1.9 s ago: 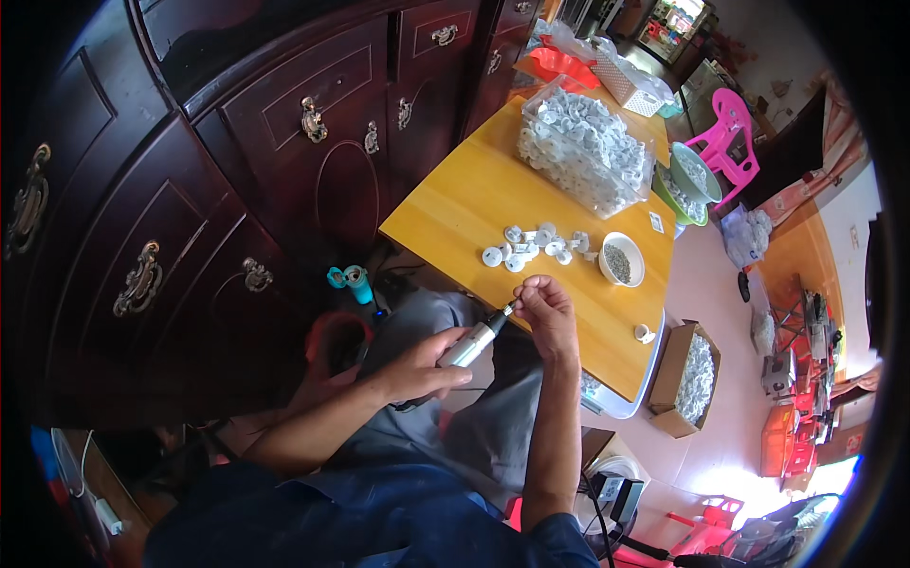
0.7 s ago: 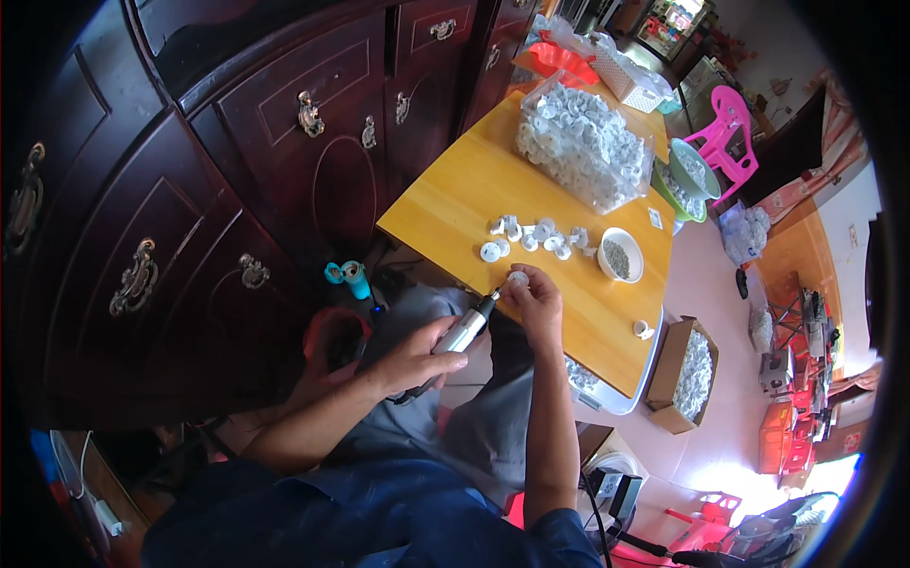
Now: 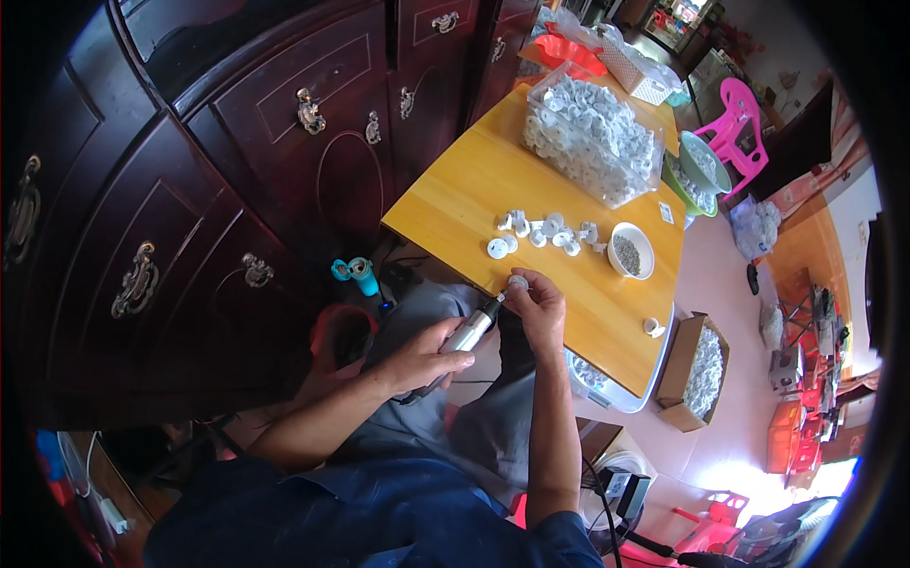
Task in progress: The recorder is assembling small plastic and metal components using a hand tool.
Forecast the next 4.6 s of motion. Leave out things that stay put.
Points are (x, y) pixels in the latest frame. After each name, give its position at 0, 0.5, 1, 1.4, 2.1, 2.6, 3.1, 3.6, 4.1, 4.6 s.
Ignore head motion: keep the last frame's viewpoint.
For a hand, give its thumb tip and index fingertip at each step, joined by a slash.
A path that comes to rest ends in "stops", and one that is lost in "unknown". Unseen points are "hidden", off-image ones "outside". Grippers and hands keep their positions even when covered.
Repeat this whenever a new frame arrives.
white round plastic part: (518, 284) (515, 286) (515, 290) (515, 291) (513, 286) (532, 277) stops
left hand: (472, 358)/(478, 332) (470, 357)/(477, 333) (468, 351)/(479, 336) (467, 349)/(478, 339) (465, 344)/(476, 341) stops
right hand: (514, 283)/(513, 272) (512, 285)/(512, 274) (511, 288)/(512, 278) (510, 290)/(509, 281) (509, 287)/(509, 278) (532, 286)/(528, 263) (536, 283)/(528, 262) (535, 276)/(530, 262) stops

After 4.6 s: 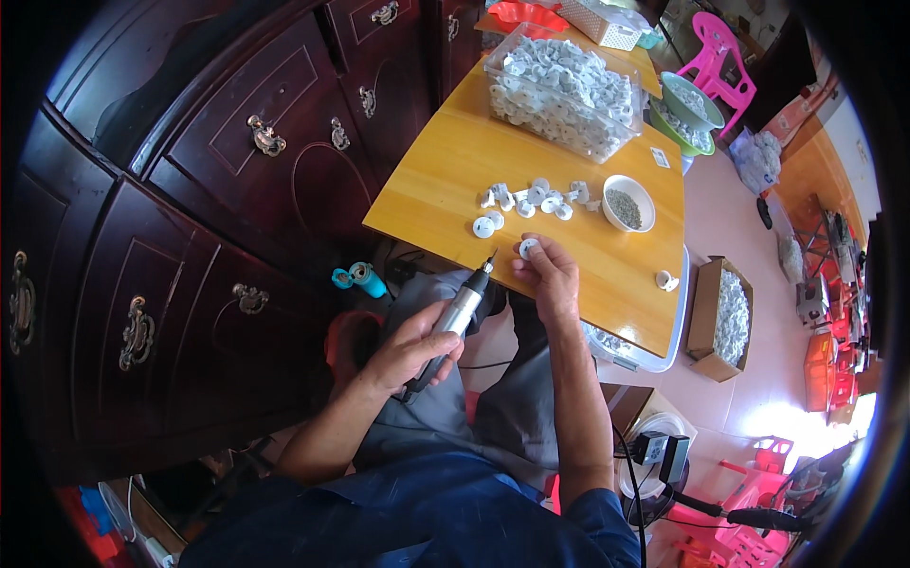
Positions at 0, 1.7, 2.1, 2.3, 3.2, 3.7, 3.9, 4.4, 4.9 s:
silver electric screwdriver: (458, 312) (465, 320) (467, 319) (462, 319) (468, 324) (472, 325) (472, 325) (472, 324) (457, 308)
white round plastic part: (529, 248) (535, 254) hidden hidden hidden (666, 263) stops
left hand: (456, 335)/(469, 319) (465, 344)/(476, 328) (466, 346)/(478, 321) (462, 345)/(473, 319) (470, 351)/(481, 318) (476, 354)/(485, 316) (477, 354)/(486, 316) (476, 352)/(483, 315) (466, 338)/(466, 295)
right hand: (531, 244)/(523, 237) (553, 249)/(535, 241) (649, 260)/(653, 246) (655, 227)/(657, 223) (622, 198)/(624, 198) (531, 244)/(527, 242) (527, 248)/(525, 244) (525, 253)/(523, 247) (499, 237)/(503, 225)

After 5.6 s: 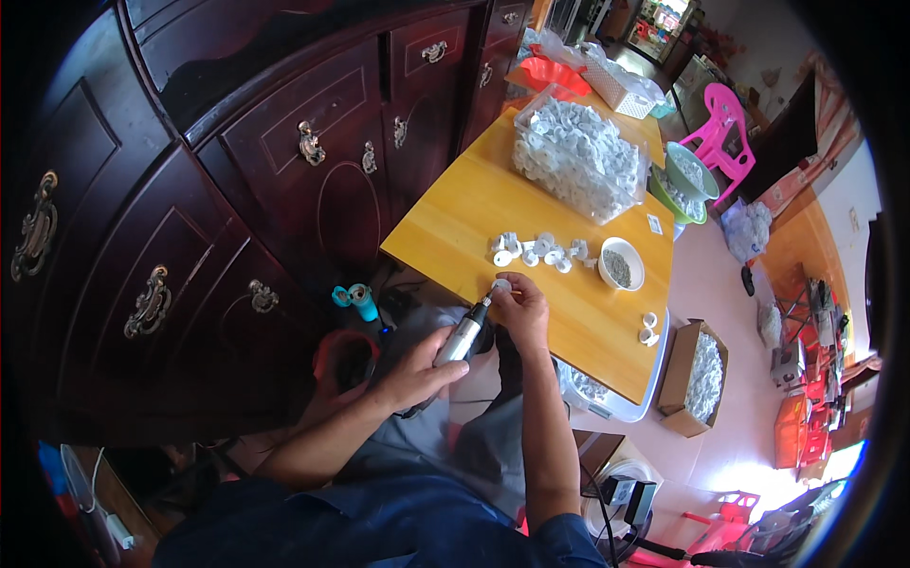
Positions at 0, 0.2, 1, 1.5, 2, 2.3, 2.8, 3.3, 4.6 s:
white round plastic part: (500, 287) (500, 289) (499, 293) (497, 297) (498, 298) (550, 304) hidden hidden (637, 332)
left hand: (466, 366)/(467, 339) (466, 368)/(469, 345) (464, 367)/(467, 346) (461, 363)/(467, 350) (461, 361)/(467, 350) (462, 366)/(468, 353) (461, 366)/(467, 341) (458, 365)/(465, 341) (470, 384)/(480, 347)
right hand: (498, 290)/(499, 278) (496, 291)/(498, 281) (495, 291)/(498, 283) (494, 297)/(497, 288) (492, 300)/(494, 291) (541, 305)/(541, 297) (636, 293)/(643, 282) (607, 269)/(612, 268) (528, 302)/(528, 300)

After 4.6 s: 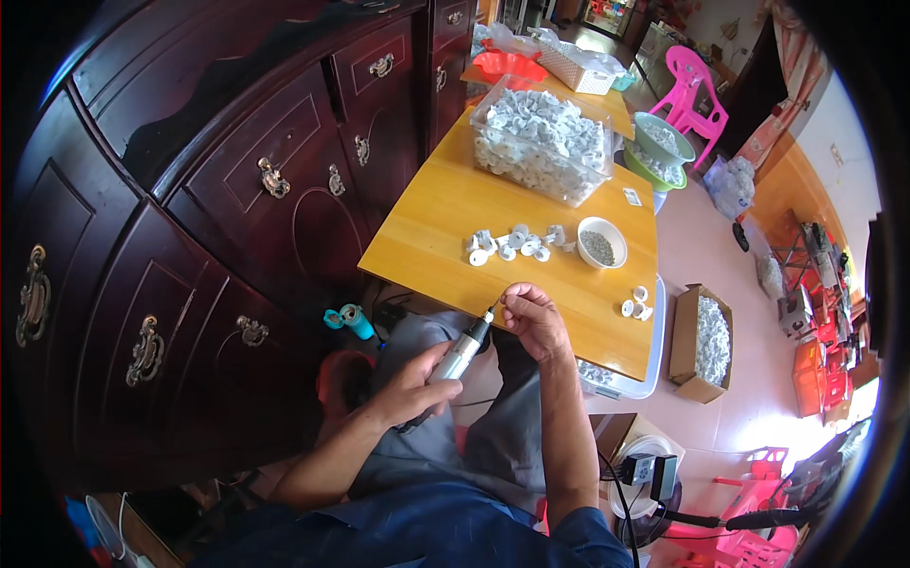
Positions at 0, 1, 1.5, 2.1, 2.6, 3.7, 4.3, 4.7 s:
white round plastic part: (542, 254) (542, 254) (541, 253) (531, 289) (503, 295) (493, 300) (495, 300) (544, 295)
right hand: (510, 296)/(510, 295) (526, 291)/(522, 272) (535, 264)/(546, 247) (530, 289)/(527, 279) (500, 294)/(501, 282) (492, 301)/(491, 291) (491, 301)/(492, 292) (547, 296)/(549, 282)

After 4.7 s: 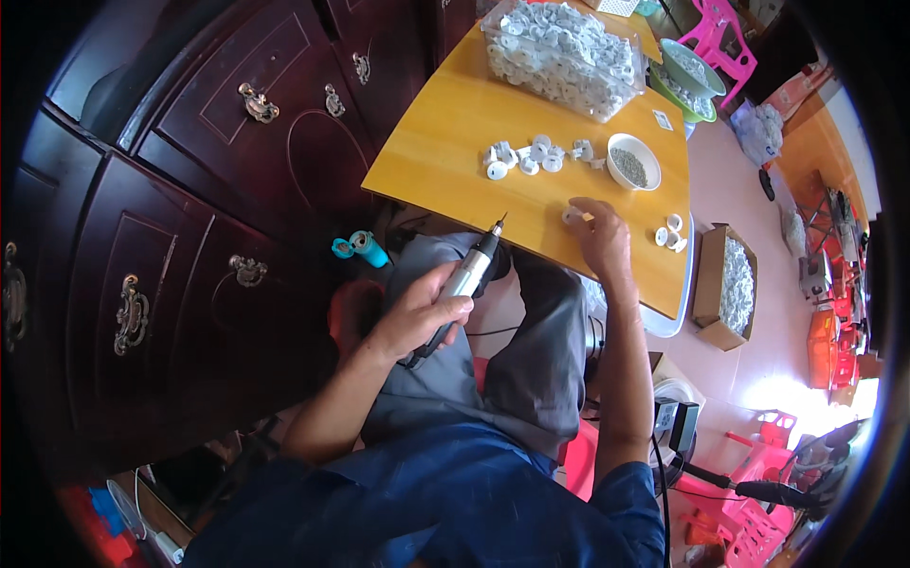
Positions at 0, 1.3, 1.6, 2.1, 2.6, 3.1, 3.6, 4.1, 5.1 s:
silver electric screwdriver: (465, 278) (459, 283) (462, 283) (471, 287) (481, 298) (483, 303) (486, 304) (490, 319) (495, 311)
left hand: (472, 300)/(480, 276) (468, 310)/(469, 268) (469, 315)/(473, 269) (478, 318)/(482, 271) (488, 329)/(492, 278) (488, 332)/(495, 287) (488, 337)/(496, 286) (488, 353)/(503, 300) (491, 349)/(504, 291)
right hand: (575, 217)/(577, 202) (634, 174)/(636, 172) (635, 159)/(640, 161) (631, 156)/(629, 161) (546, 227)/(545, 224) (550, 232)/(550, 228) (549, 240)/(552, 228) (560, 269)/(562, 260) (562, 251)/(563, 242)

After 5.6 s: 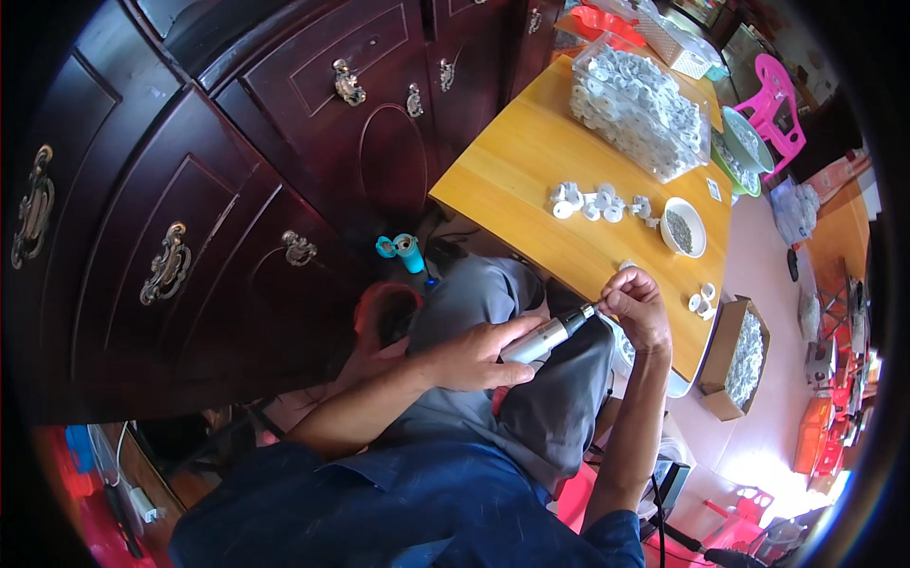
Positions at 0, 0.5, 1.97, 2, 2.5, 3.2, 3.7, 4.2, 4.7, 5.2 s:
silver electric screwdriver: (537, 342) (540, 338) (527, 329) (527, 329) (527, 328) (527, 329) (527, 330) (522, 330) (439, 236) hidden
white round plastic part: (627, 264) hidden (590, 278) (590, 278) (589, 281) (589, 286) (588, 287) (644, 288) (692, 289) (692, 289)
left hand: (526, 375)/(544, 325) (530, 372)/(547, 318) (527, 361)/(534, 313) (527, 361)/(534, 313) (527, 360)/(532, 313) (527, 355)/(539, 319) (528, 354)/(538, 321) (517, 364)/(531, 321) (420, 257)/(445, 228) unknown
right hand: (611, 294)/(613, 286) (613, 290)/(612, 274) (585, 280)/(588, 268) (584, 280)/(588, 268) (583, 281)/(587, 269) (583, 288)/(588, 277) (580, 289)/(584, 276) (683, 295)/(685, 288) (669, 298)/(674, 282) (676, 304)/(676, 295)

